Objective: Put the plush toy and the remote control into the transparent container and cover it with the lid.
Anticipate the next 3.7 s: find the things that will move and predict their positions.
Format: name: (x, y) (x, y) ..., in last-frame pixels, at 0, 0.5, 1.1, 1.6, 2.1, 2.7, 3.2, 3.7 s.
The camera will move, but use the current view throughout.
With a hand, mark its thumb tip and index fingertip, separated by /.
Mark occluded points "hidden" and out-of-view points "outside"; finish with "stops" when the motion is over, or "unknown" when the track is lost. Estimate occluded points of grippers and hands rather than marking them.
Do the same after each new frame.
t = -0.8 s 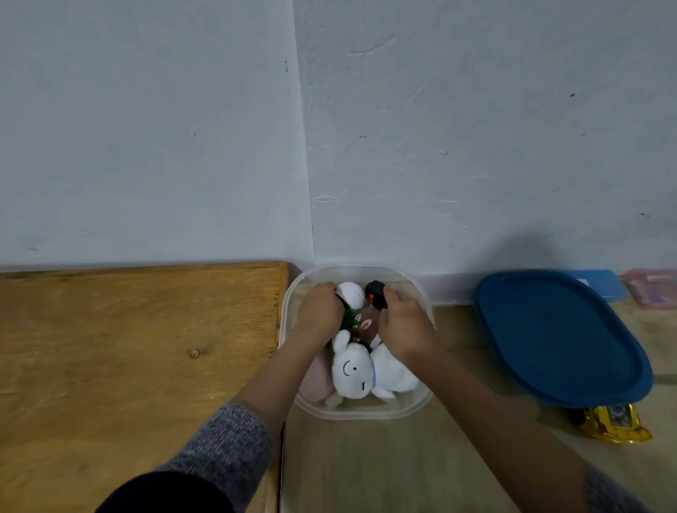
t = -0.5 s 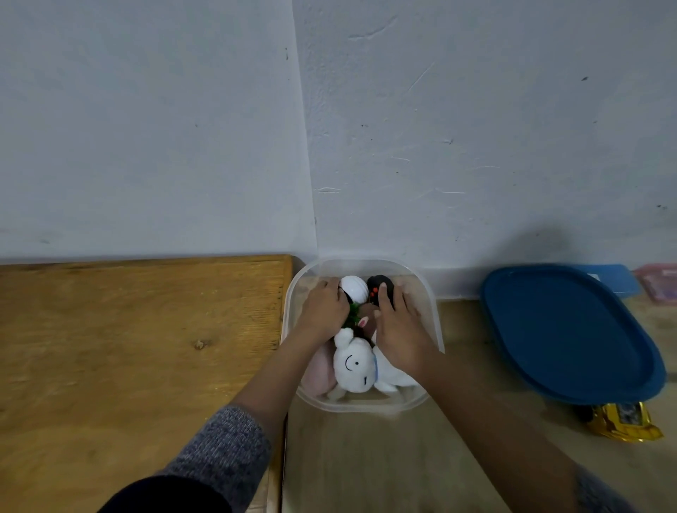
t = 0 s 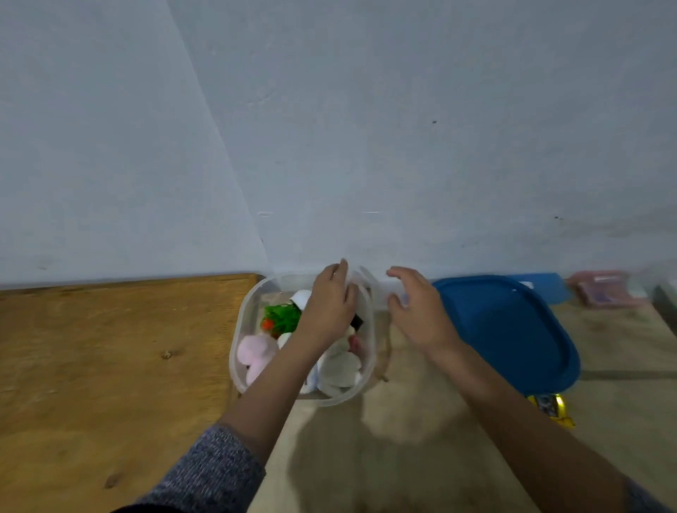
blue plastic lid: (506, 332) (495, 334) (454, 322) (305, 345) (311, 336) stops
left hand: (353, 279)/(343, 257) (454, 340)/(447, 329) (392, 325)/(375, 294) (239, 357)/(237, 329) (250, 332)/(247, 324) (270, 318)/(255, 289) (276, 339)/(259, 306) (280, 338)/(264, 309)
right hand: (391, 293)/(388, 271) (575, 339)/(562, 320) (535, 335)/(537, 328) (360, 340)/(367, 333) (363, 327)/(371, 325) (352, 327)/(354, 288) (319, 345)/(355, 308) (349, 345)/(356, 307)

